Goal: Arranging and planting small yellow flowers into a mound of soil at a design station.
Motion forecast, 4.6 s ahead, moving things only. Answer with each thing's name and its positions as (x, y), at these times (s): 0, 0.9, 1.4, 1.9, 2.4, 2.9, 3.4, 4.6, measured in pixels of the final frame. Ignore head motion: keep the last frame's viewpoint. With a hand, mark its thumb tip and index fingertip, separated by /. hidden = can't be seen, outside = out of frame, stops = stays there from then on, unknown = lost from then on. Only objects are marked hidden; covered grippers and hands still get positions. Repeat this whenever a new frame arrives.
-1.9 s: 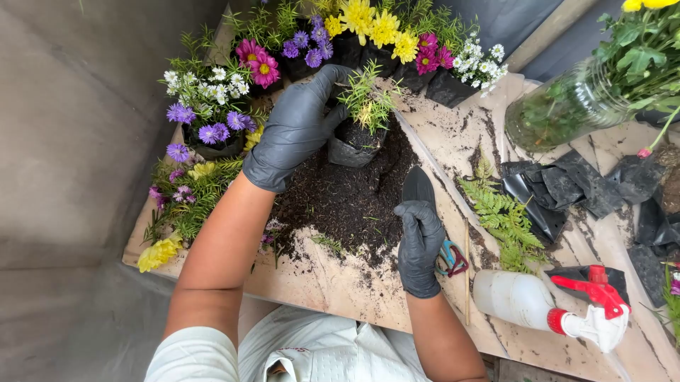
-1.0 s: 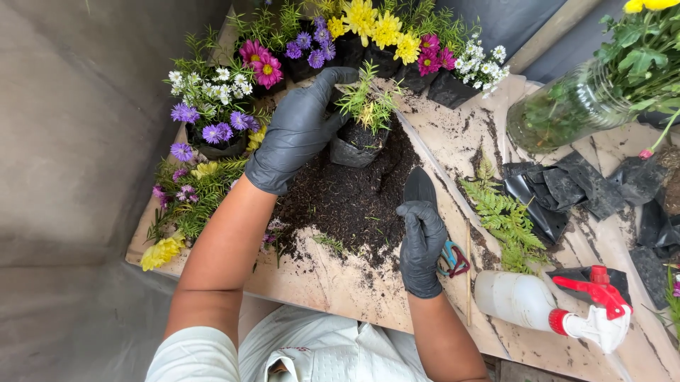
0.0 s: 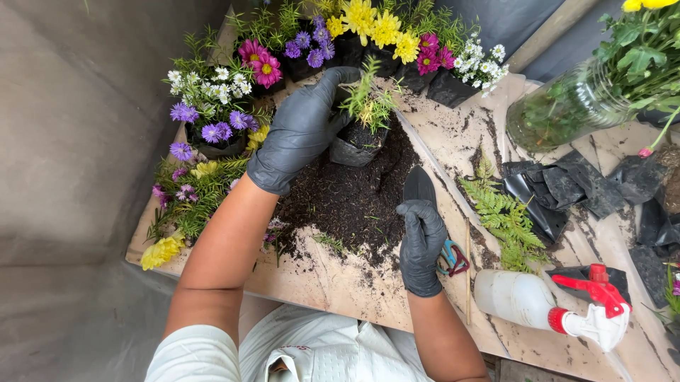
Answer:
green needle-leaved sprig: (330, 243) (330, 243) (330, 243) (330, 243) (330, 243) (338, 245) (402, 226) (403, 219)
left hand: (345, 119)/(357, 76) (342, 111)/(350, 67) (348, 119)/(353, 69) (338, 118)/(345, 55) (323, 202)/(335, 178) (318, 240)/(333, 217) (378, 221)/(391, 186) (379, 217)/(380, 210)
right hand: (412, 214)/(406, 210) (412, 214)/(406, 210) (412, 213)/(407, 210) (412, 213)/(407, 209) (378, 220)/(376, 220) (389, 257)/(379, 257) (396, 225)/(401, 210) (398, 223)/(406, 210)

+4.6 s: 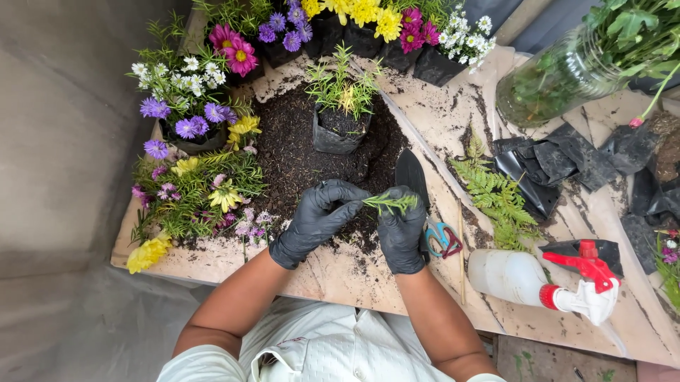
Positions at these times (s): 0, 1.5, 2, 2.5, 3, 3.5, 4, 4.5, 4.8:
green needle-leaved sprig: (390, 203) (392, 200) (398, 192) (356, 93) (347, 87) (347, 84) (347, 80) (348, 77) (348, 84)
right hand: (386, 208)/(394, 193) (394, 201)/(393, 193) (400, 189)/(400, 182) (345, 94)/(353, 92) (343, 85)/(346, 86) (343, 86)/(346, 78) (339, 81)/(349, 79) (347, 82)/(352, 79) (358, 94)/(350, 70)

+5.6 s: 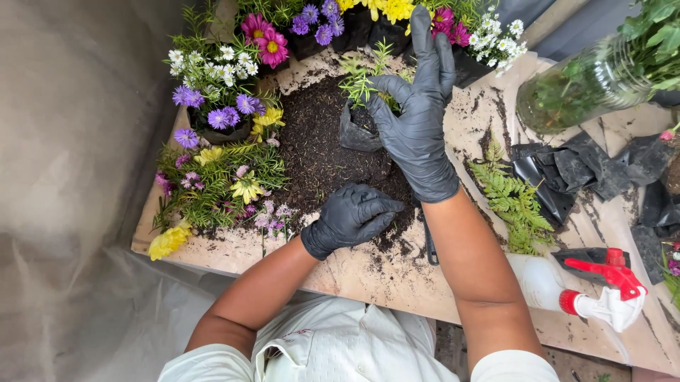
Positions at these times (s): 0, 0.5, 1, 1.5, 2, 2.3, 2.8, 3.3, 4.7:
left hand: (391, 213)/(401, 204) (392, 215)/(401, 205) (392, 214)/(401, 204) (392, 214)/(401, 204) (393, 216)/(401, 205) (392, 215)/(402, 205) (393, 214)/(402, 205) (392, 216)/(399, 209) (274, 218)/(282, 196)
right hand: (370, 93)/(365, 77) (369, 90)/(369, 85) (359, 89)/(366, 86) (363, 91)/(368, 86) (366, 95)/(368, 83) (363, 97)/(367, 85) (366, 102)/(365, 88) (461, 147)/(461, 147) (425, 289)/(427, 280)

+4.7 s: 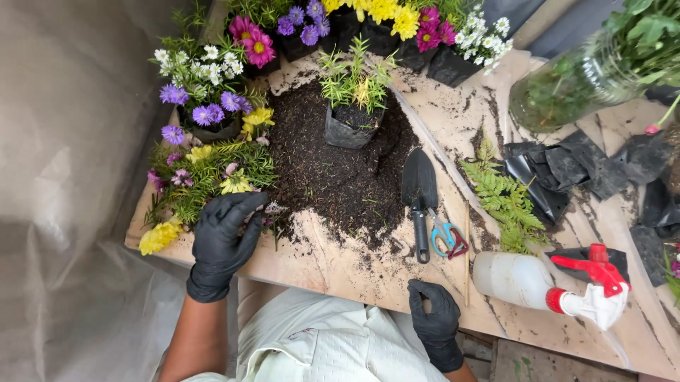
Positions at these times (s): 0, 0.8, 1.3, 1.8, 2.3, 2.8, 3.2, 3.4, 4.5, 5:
white spray bottle with red trigger: (534, 286) (534, 286) (534, 286) (539, 273) stops
pale yellow flower with short stem: (236, 187) (236, 187) (236, 187) (236, 187) (236, 187) (236, 187) (236, 187) (236, 187) (268, 173) (397, 204)
left hand: (256, 216)/(263, 195) (291, 223)/(296, 204) (289, 223)/(297, 205) (287, 222)/(295, 205) (286, 221)/(294, 205) (285, 222)/(293, 206) (282, 223)/(294, 207) (271, 225)/(284, 205) (222, 189)/(211, 179) (364, 205)/(364, 198)
right hand: (412, 290)/(415, 282) (414, 288)/(417, 281) (493, 314)/(512, 320) (490, 267)/(544, 271) (489, 262)/(545, 264) (494, 269)/(552, 277) (435, 243)/(437, 225) (411, 208)/(409, 182) (412, 206)/(416, 180) (379, 209)/(390, 187)

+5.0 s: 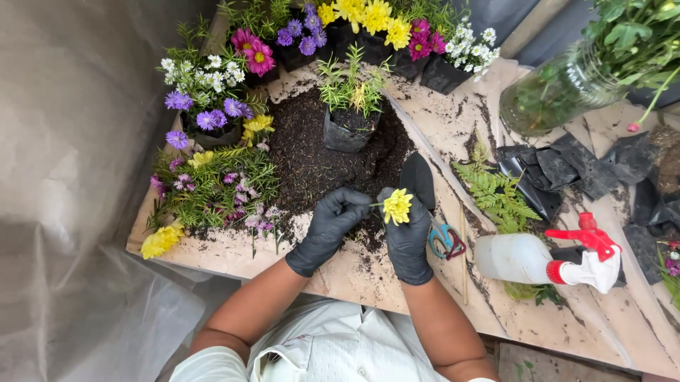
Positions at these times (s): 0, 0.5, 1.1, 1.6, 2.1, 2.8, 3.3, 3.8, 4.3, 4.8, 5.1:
pale yellow flower with short stem: (396, 206) (378, 204) (373, 197) (378, 191) (379, 194) (383, 199) (379, 198) (432, 217) (449, 229) (433, 214) (371, 209)
left hand: (364, 205)/(365, 199) (362, 226)/(363, 200) (385, 245)/(395, 199) (382, 257)/(391, 203) (382, 256)/(390, 203) (383, 258)/(392, 204) (382, 255)/(391, 205) (379, 251)/(387, 195) (379, 252)/(387, 195) (382, 250)/(388, 194) (383, 247)/(399, 206)
right hand: (379, 210)/(389, 188) (385, 206)/(396, 192) (412, 208)/(409, 193) (409, 211)/(401, 183) (412, 206)/(407, 179) (415, 205)/(417, 181) (405, 217)/(411, 189) (405, 205)/(410, 176) stops

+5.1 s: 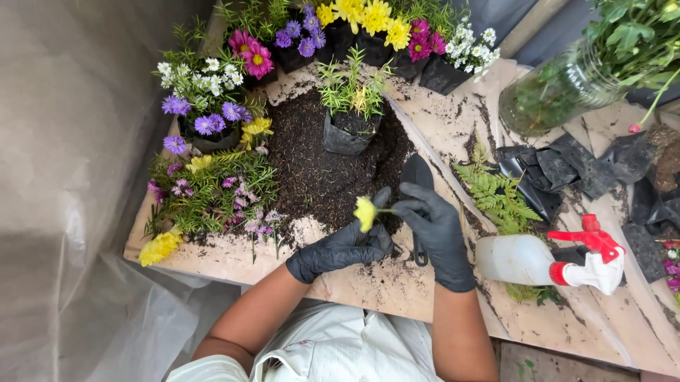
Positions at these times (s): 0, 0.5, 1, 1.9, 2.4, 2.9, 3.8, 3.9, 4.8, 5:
pale yellow flower with short stem: (367, 213) (366, 210) (354, 209) (363, 209) (362, 217) (380, 224) stops
left hand: (379, 252)/(394, 211) (377, 255)/(390, 207) (374, 220)/(380, 228) (375, 220)/(381, 209) (367, 225)/(368, 216) (370, 224)/(373, 215) (361, 217)/(372, 202) stops
right hand: (397, 208)/(403, 182) (400, 203)/(405, 179) (376, 226)/(376, 215) (388, 214)/(382, 215) (376, 226)/(378, 212) (379, 242)/(394, 207) (391, 225)/(399, 202) stops

